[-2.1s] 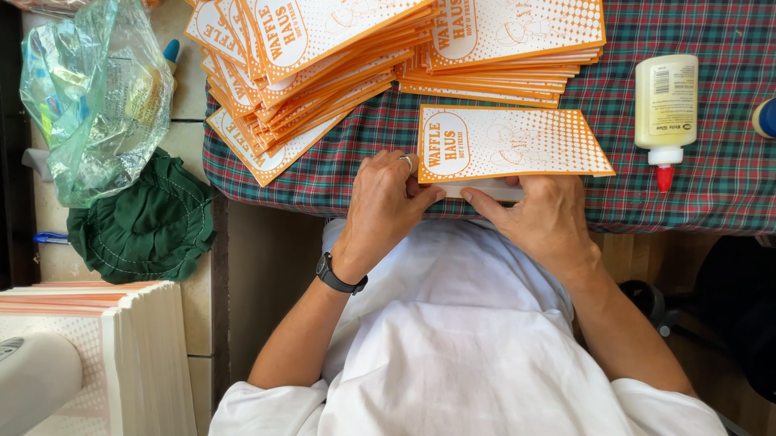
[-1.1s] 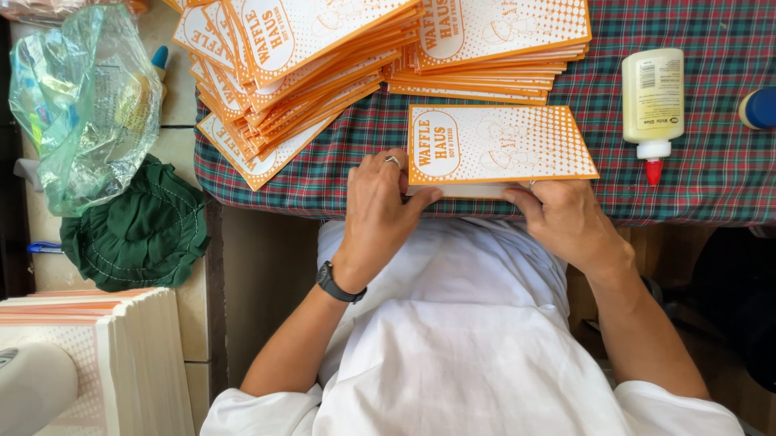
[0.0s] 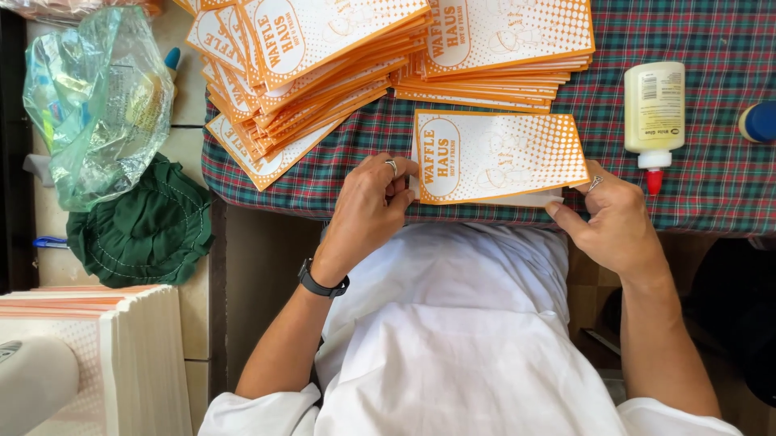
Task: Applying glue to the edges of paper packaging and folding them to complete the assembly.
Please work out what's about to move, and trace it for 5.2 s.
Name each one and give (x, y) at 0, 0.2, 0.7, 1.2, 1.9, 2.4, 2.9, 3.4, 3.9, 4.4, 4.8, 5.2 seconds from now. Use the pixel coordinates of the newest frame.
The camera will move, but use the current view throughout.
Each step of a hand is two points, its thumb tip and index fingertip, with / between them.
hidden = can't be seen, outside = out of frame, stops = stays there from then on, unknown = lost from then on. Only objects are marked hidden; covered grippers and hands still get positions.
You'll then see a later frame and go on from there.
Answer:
glue bottle with red nozzle: (654, 117) (654, 117) (654, 117) (654, 117) (654, 117) (654, 117) (709, 106) (647, 131) (645, 148) (693, 187) (643, 191) (545, 191)
orange and white Waffle Haus paper sleeve: (498, 156) (496, 152) (492, 153) (489, 152) (488, 153) (486, 154) (484, 144) (484, 145) (484, 145) (482, 142) (480, 143) (479, 135)
left hand: (403, 191)/(418, 181) (421, 184)/(426, 144) (499, 170)/(520, 167) (548, 162)/(552, 139) (538, 225)/(549, 137) (545, 228)/(550, 138) (537, 165)/(524, 116) (531, 198)/(527, 113) (526, 229)/(528, 117) (528, 199)/(521, 120) (509, 200)/(520, 127) (497, 161)/(512, 144)
right hand: (552, 204)/(549, 171) (554, 213)/(551, 178) (579, 207)/(558, 167) (556, 213)/(558, 211) (547, 228)/(566, 183) (590, 189)/(617, 171) (673, 127)/(721, 75) (634, 134)/(674, 129) (634, 154)/(674, 145) (689, 200)/(728, 182) (634, 199)/(670, 191) (538, 202)/(571, 186)

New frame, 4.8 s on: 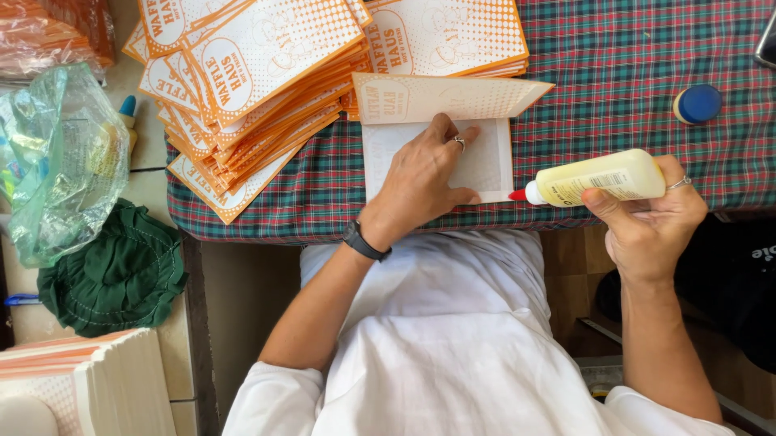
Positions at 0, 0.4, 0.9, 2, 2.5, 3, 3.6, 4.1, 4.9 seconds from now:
glue bottle with red nozzle: (597, 180) (505, 189) (449, 184) (601, 117) stops
orange and white Waffle Haus paper sleeve: (439, 150) (433, 144) (427, 144) (437, 157) (435, 161) (436, 160) (434, 165) (430, 174) (431, 172)
left hand: (474, 202)/(474, 131) (452, 167)/(467, 148) (448, 143)/(443, 172) (394, 202)/(400, 197) (375, 198)/(394, 193) (392, 210)/(395, 192) (479, 176)/(476, 137) (453, 175)/(451, 136) (465, 198)/(450, 136)
right hand: (589, 189)/(621, 178) (499, 201)/(528, 183) (447, 199)/(477, 163) (500, 198)/(496, 192) (500, 197)/(494, 198) (498, 198)/(492, 164) (497, 205)/(493, 135) (494, 201)/(492, 145) (471, 209)/(497, 136)

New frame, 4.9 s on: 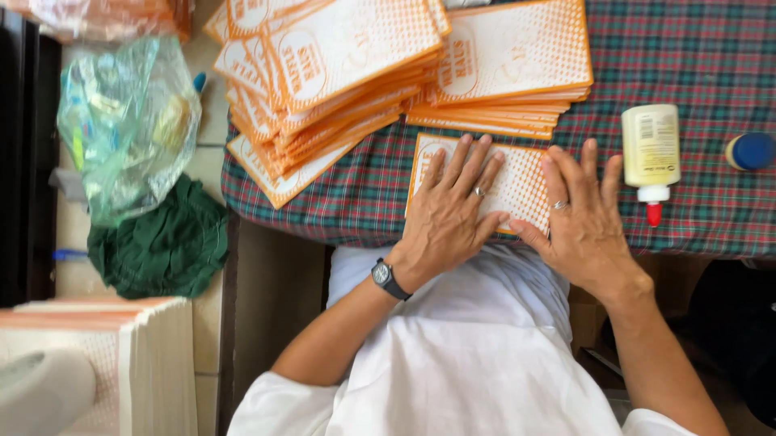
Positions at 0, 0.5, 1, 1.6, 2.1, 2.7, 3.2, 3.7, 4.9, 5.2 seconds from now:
orange and white Waffle Haus paper sleeve: (480, 185) (480, 169) (480, 178) (478, 180) (449, 211) (329, 30) stops
orange and white Waffle Haus paper sleeve: (512, 51) (512, 51) (512, 51) (512, 51) (512, 51) (502, 59) (481, 165) (477, 166) (479, 157) (480, 169)
left hand: (509, 214)/(502, 153) (508, 205)/(496, 134) (509, 216)/(496, 142) (512, 223)/(505, 170) (447, 232)/(464, 199) (386, 59)/(337, 12) (483, 209)/(472, 193) (476, 208)/(477, 187) (512, 204)/(523, 179) (507, 196)/(512, 182)
right hand: (512, 225)/(548, 159) (513, 207)/(542, 135) (507, 218)/(542, 145) (514, 221)/(549, 151) (547, 189)/(575, 138) (553, 105)/(526, 77) (555, 209)/(547, 178) (589, 207)/(573, 176) (552, 200)/(527, 194) (540, 189)/(521, 156)

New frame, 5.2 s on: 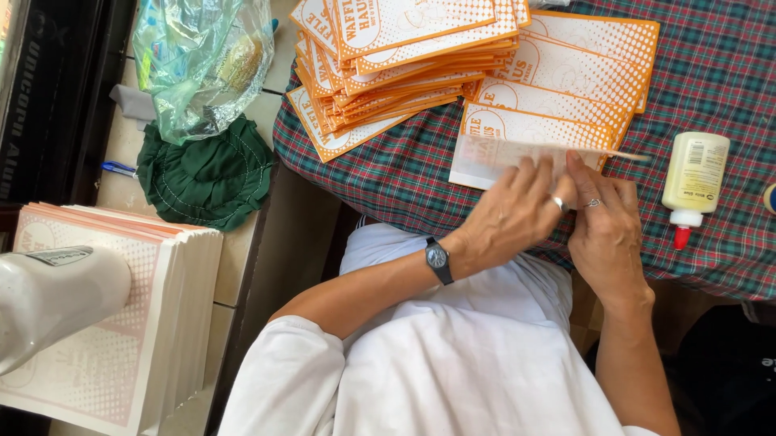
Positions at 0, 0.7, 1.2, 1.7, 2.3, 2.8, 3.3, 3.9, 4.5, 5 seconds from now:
glue bottle with red nozzle: (695, 179) (700, 175) (742, 161) (703, 171) (703, 171) (698, 172) (709, 157) (688, 138) (705, 217) (635, 213)
orange and white Waffle Haus paper sleeve: (527, 165) (525, 150) (525, 148) (527, 155) (528, 159) (530, 149) (534, 142) stops
left hand: (552, 194)/(561, 181) (546, 144)/(533, 153) (563, 170)/(568, 120) (563, 175)/(563, 132) (568, 207)/(555, 155) (576, 184)/(575, 127) (561, 207)/(579, 123) (549, 227)/(580, 125) (556, 200)/(575, 127) (516, 185)/(570, 136)
right hand: (584, 195)/(575, 158) (688, 189)/(718, 168) (734, 161)/outside (588, 203)/(588, 193) (597, 196)/(592, 193) (692, 182)/(758, 150) (683, 165)/(738, 150) (661, 139)/(710, 139) (687, 222)/(733, 216) (618, 217)/(661, 214)

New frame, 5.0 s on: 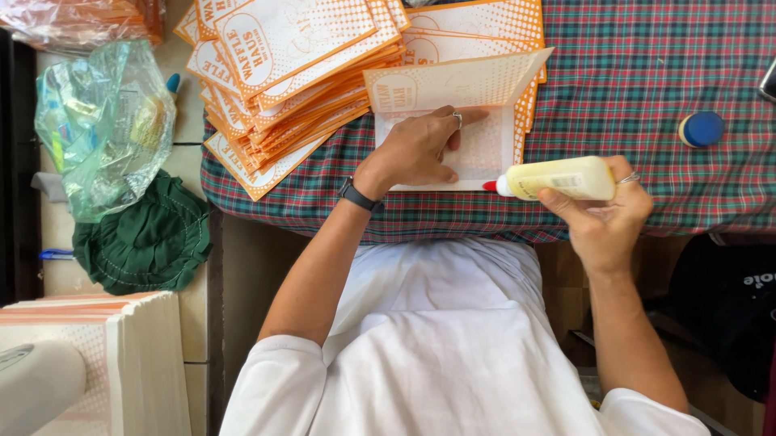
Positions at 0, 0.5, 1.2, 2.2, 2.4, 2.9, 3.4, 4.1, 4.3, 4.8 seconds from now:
glue bottle with red nozzle: (557, 180) (435, 182) (611, 140) stops
orange and white Waffle Haus paper sleeve: (445, 136) (443, 138) (444, 147) (447, 149) (447, 148) (443, 147) (444, 148) (352, 86) (288, 26) (280, 40)
orange and white Waffle Haus paper sleeve: (520, 136) (520, 136) (520, 136) (520, 136) (520, 136) (520, 136) (520, 136) (454, 142) (448, 165) (450, 164)
left hand: (446, 178)/(483, 120) (451, 138)/(474, 123) (425, 206)/(423, 202) (401, 190)/(406, 182) (403, 198)/(405, 185) (465, 147)/(465, 130) (368, 132)/(374, 102) (297, 123)/(325, 76) (301, 44)/(299, 23) (433, 178)/(431, 156)
right hand: (542, 188)/(580, 175) (421, 192)/(448, 170) (615, 133)/(643, 107) (498, 187)/(496, 185) (500, 189)/(501, 171) (503, 193)/(502, 116) (505, 194)/(504, 109) (494, 188)/(493, 144) (491, 211)/(488, 167) (542, 174)/(528, 156)

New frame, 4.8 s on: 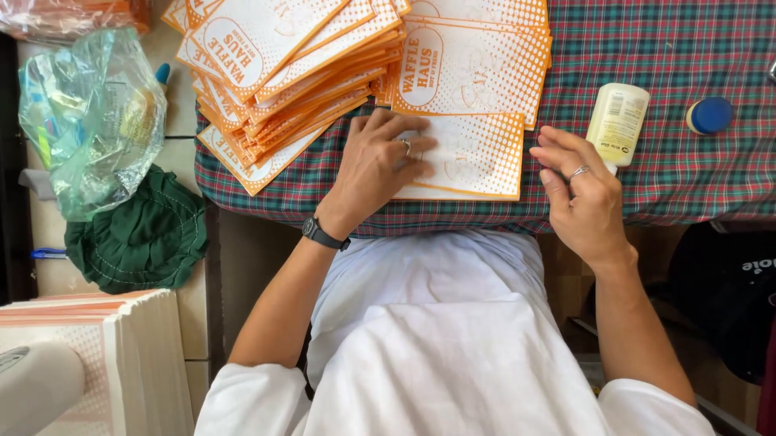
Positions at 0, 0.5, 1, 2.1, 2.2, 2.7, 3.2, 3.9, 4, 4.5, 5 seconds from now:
glue bottle with red nozzle: (617, 130) (617, 130) (617, 130) (614, 135) (614, 138) (587, 146) (589, 129) (603, 182) (595, 186) (490, 192) (528, 157)
left hand: (434, 171)/(431, 149) (496, 233)/(468, 194) (481, 150)/(485, 157) (506, 193)/(496, 127) (506, 190)/(480, 142) (496, 210)/(493, 117) (489, 228)/(498, 117) (490, 196)/(498, 122) (490, 198)/(498, 120) (473, 152)/(493, 133) (468, 149)/(490, 143)
right hand: (546, 166)/(531, 148) (526, 164)/(497, 138) (513, 196)/(513, 183) (600, 140)/(668, 95) (595, 144)/(618, 114) (577, 154)/(607, 138) (578, 134)/(610, 125) (598, 193)/(628, 181) (587, 194)/(616, 182) (484, 201)/(510, 189) (533, 169)/(546, 147)

